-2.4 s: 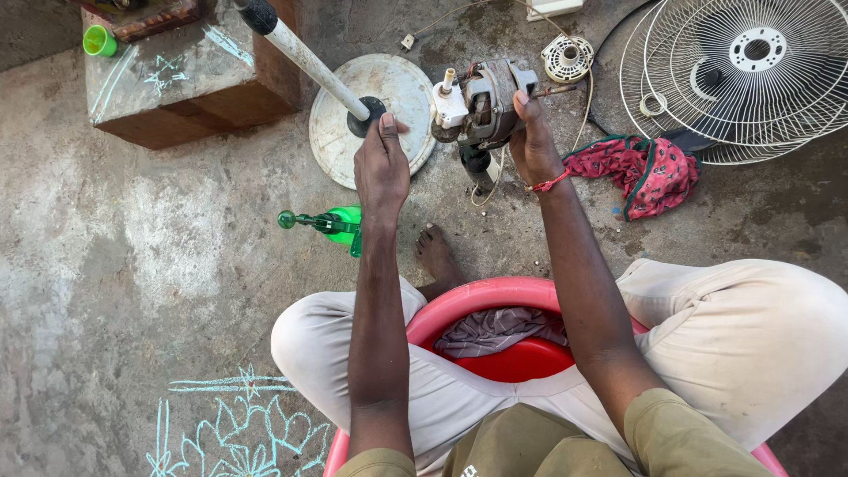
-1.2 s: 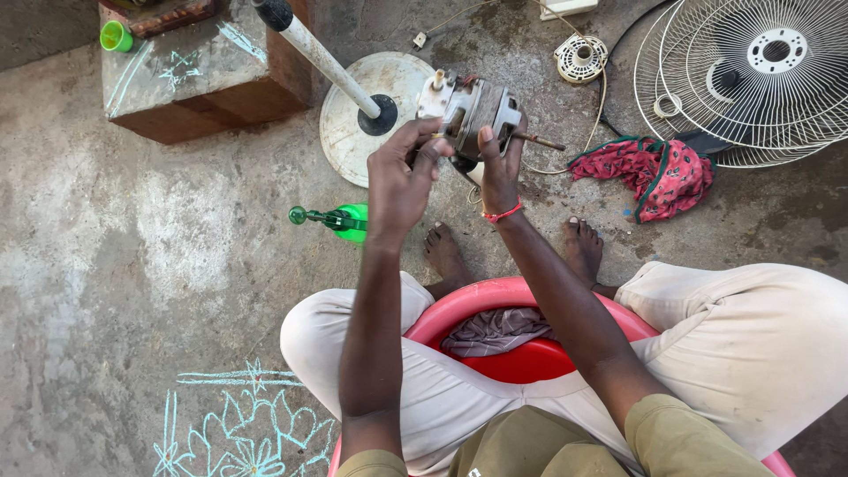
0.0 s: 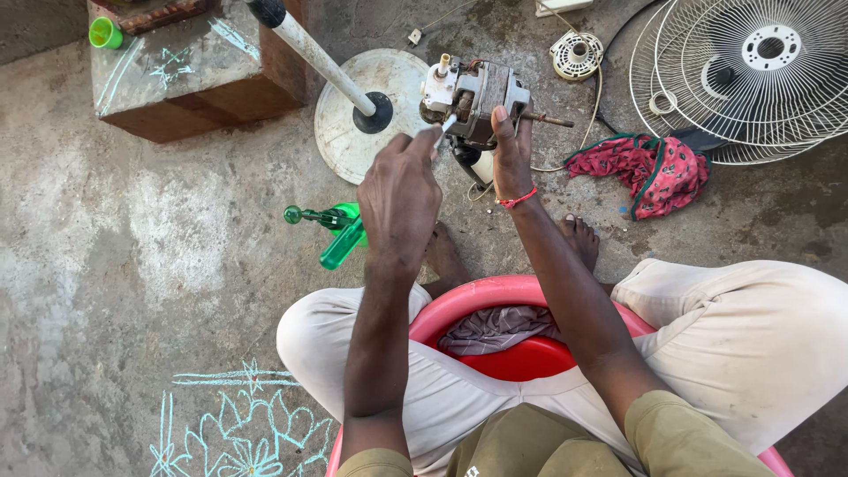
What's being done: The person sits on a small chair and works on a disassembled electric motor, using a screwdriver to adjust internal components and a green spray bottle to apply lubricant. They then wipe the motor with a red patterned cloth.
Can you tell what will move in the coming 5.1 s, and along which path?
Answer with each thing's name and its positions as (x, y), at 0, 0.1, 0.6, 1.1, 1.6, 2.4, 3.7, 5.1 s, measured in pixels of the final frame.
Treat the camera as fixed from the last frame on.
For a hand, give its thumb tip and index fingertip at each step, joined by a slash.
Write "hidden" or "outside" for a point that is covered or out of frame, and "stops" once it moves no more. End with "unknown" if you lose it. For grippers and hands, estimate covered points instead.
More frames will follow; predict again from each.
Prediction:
grey metal fan motor: (482, 102) (479, 104) (481, 104) (475, 104) (495, 94) (517, 90) (524, 83) (520, 82)
green-handled screwdriver: (391, 192) (393, 187) (416, 154) (409, 150) (412, 178) (460, 210) (446, 201) (446, 201)
green pump spray bottle: (343, 220) (343, 220) (343, 220) (343, 220) (343, 220) (343, 220) (412, 202) (377, 205)
left hand: (422, 157)/(432, 132) (423, 145)/(428, 110) (457, 118)/(448, 103) (441, 117)/(439, 106) (401, 134)/(413, 145) (453, 184)/(441, 185) (376, 182)/(387, 196) (370, 203)/(363, 207)
right hand: (502, 117)/(509, 89) (502, 116)/(507, 89) (496, 118)/(508, 90) (495, 117)/(503, 85) (526, 98)/(515, 81) (556, 90)/(531, 64) (563, 81)/(534, 61) (556, 73)/(528, 54)

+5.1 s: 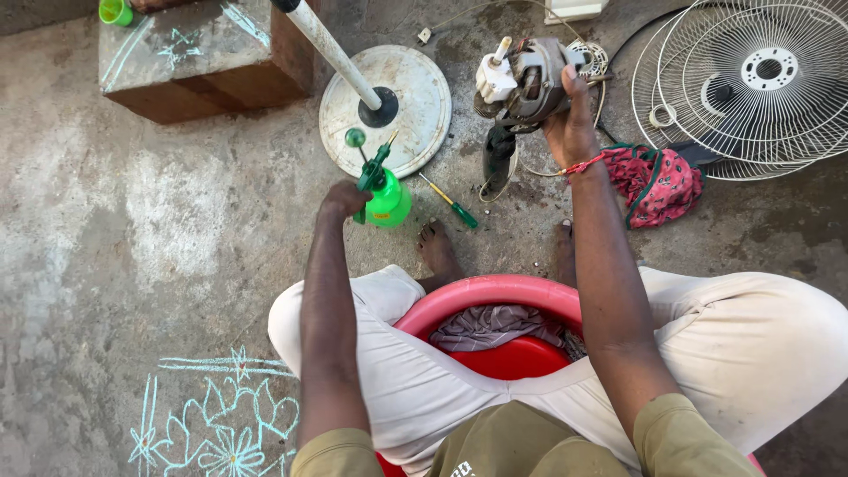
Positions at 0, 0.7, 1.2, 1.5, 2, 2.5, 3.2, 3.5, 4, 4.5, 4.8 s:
grey metal fan motor: (533, 82) (531, 82) (527, 83) (520, 88) (529, 83) (523, 88) (507, 91) (512, 89) (511, 92) stops
green-handled screwdriver: (448, 200) (448, 200) (448, 200) (446, 204) (447, 202) (395, 78) (456, 154) (459, 165) (461, 170) (457, 160) (459, 158)
left hand: (372, 195)/(365, 199) (373, 235)/(352, 228) (477, 222)/(458, 201) (466, 219)/(453, 202) (462, 210)/(444, 193) (402, 92)/(397, 88) (460, 171)/(460, 133) (459, 173)/(467, 136) (461, 178)/(467, 137) (455, 174)/(462, 130) (457, 174)/(467, 129)
right hand: (570, 74)/(542, 56) (572, 76)/(541, 57) (565, 77)/(542, 54) (557, 83)/(528, 69) (567, 76)/(539, 59) (562, 83)/(532, 67) (540, 94)/(520, 83) (542, 100)/(538, 83) (538, 102)/(540, 83) (524, 104)/(528, 85) (529, 105)/(538, 87)

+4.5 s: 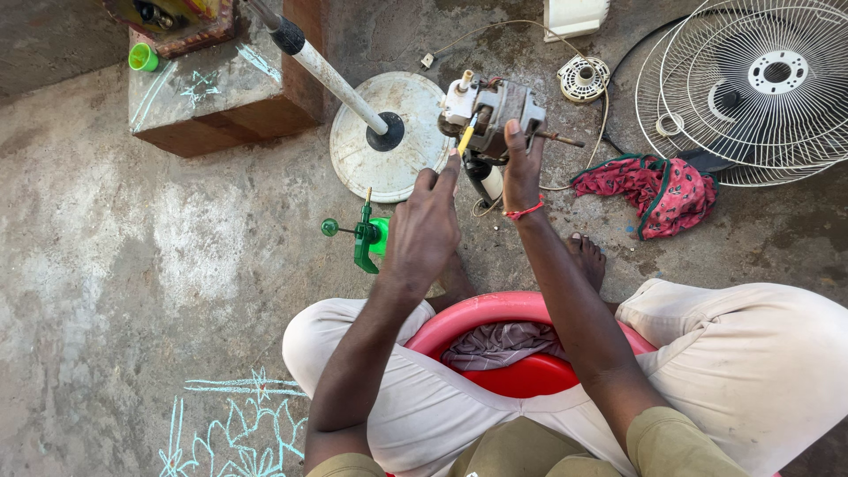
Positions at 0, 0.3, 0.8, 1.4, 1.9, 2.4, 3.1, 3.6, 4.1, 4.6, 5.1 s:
green-handled screwdriver: (444, 186) (446, 184) (447, 182) (434, 182) (439, 184) (427, 181) (431, 186) (435, 183) (441, 190) (435, 192) (422, 177)
left hand: (444, 198)/(450, 155) (448, 199)/(454, 154) (448, 200)/(452, 157) (434, 205)/(443, 156) (438, 197)/(445, 154) (428, 186)/(433, 150) (437, 194)/(446, 146) (441, 196)/(444, 147) (456, 191)/(451, 148) (444, 188)/(445, 147) (424, 180)/(419, 142)
right hand: (515, 124)/(522, 104) (520, 125)/(532, 105) (526, 122)/(534, 105) (533, 119)/(532, 102) (532, 120)/(532, 102) (532, 116)/(525, 105) (531, 117)/(528, 105) (531, 116)/(525, 103) (522, 125)/(520, 105) (515, 130)/(518, 108) (525, 124)/(518, 108)

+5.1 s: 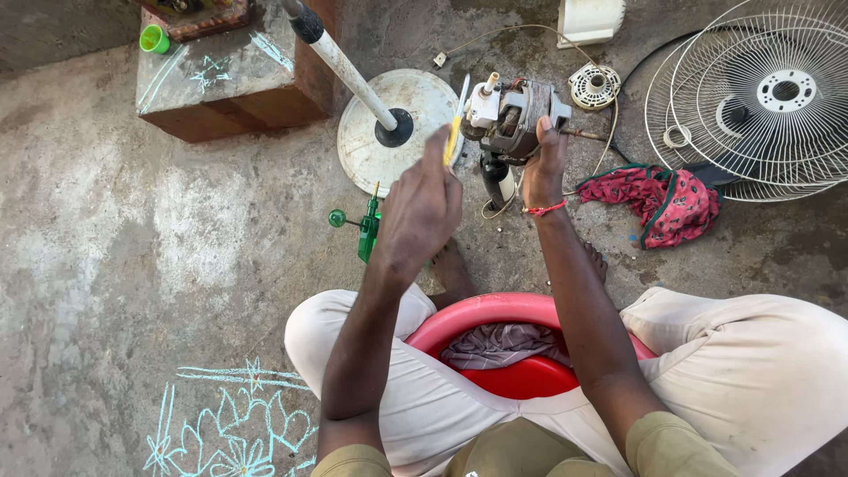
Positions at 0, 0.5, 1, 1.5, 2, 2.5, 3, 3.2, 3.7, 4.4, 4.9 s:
grey metal fan motor: (517, 117) (534, 110) (506, 118) (501, 122) (497, 128) (504, 122) (498, 125) (493, 127) (491, 129) (492, 129) (484, 138)
green-handled screwdriver: (443, 172) (445, 186) (453, 207) (448, 202) (446, 200) (447, 197) (437, 176) (444, 165) (435, 152) (415, 149) (426, 153)
left hand: (445, 175)/(442, 137) (458, 187)/(478, 147) (459, 196)/(465, 159) (458, 185)/(465, 152) (458, 175)/(468, 138) (459, 184)/(471, 142) (450, 155)/(451, 140) (470, 137)/(458, 127) (469, 130)/(446, 117) (440, 121)/(431, 114) (460, 131)/(440, 124)
right hand: (545, 126)/(536, 110) (574, 111)/(547, 90) (529, 131)/(539, 103) (522, 134)/(533, 110) (520, 135)/(522, 110) (531, 132)/(534, 108) (520, 134)/(523, 112) (513, 138)/(519, 114) (503, 142)/(523, 113) (511, 140)/(526, 113) (486, 155)/(523, 127)

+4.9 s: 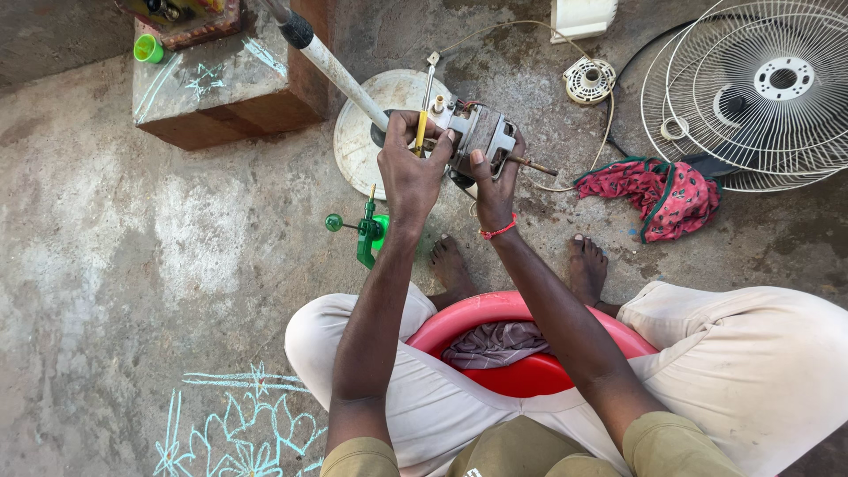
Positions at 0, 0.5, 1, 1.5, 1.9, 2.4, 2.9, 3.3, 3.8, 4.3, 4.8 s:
grey metal fan motor: (476, 139) (476, 139) (509, 116) (506, 116) (514, 114) (517, 114) (514, 115) (486, 129) (522, 114) (531, 106) (551, 95)
green-handled screwdriver: (417, 156) (404, 149) (399, 186) (383, 160) (383, 170) (404, 193) (423, 193) (425, 190) (403, 182) (446, 181) (447, 170)
left hand: (450, 134)/(430, 127) (423, 121)/(410, 117) (433, 157)/(433, 151) (420, 156)/(436, 125) (413, 156)/(433, 126) (437, 166)/(439, 145) (446, 176)/(454, 144) (444, 162)/(445, 145) (425, 169)/(437, 152) (463, 163)/(472, 146) (471, 158)/(487, 142)
right hand: (478, 156)/(515, 127) (491, 151)/(520, 122) (538, 121)/(538, 102) (536, 126)/(535, 106) (549, 122)/(531, 100) (554, 117)/(531, 99) (540, 125)/(537, 102) (507, 141)/(531, 116) (548, 127)/(554, 103) (562, 117)/(549, 96) (590, 104)/(571, 79)

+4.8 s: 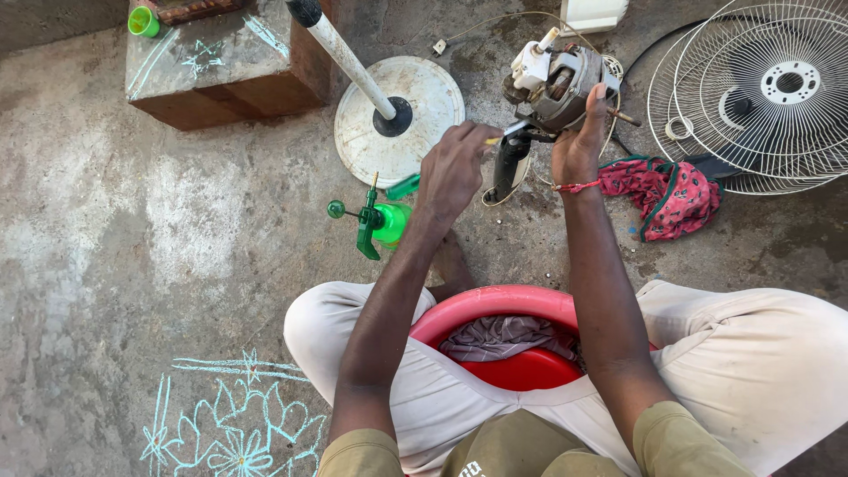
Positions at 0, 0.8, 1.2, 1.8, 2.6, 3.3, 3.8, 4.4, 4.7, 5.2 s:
grey metal fan motor: (563, 87) (548, 88) (549, 92) (539, 99) (543, 97) (543, 97) (544, 96) (540, 95) (543, 96) (533, 97)
green-handled screwdriver: (457, 159) (467, 171) (450, 161) (445, 156) (453, 165) (457, 159) (474, 155) (479, 164) (473, 158) (480, 165)
left hand: (481, 148)/(498, 132) (484, 143)/(502, 119) (465, 151)/(491, 129) (469, 151)/(494, 128) (484, 150)/(501, 132) (487, 157)/(500, 138) (522, 144)/(510, 132) (518, 153)/(518, 152) (514, 141)/(508, 133) (512, 135)/(507, 128)
right hand: (604, 97)/(584, 72) (585, 96)/(560, 72) (588, 98)/(561, 76) (581, 103)/(551, 78) (587, 98)/(556, 77) (583, 100)/(554, 77) (584, 99)/(555, 78) (579, 101)/(550, 82) (584, 99)/(554, 80) (564, 102)/(537, 91)

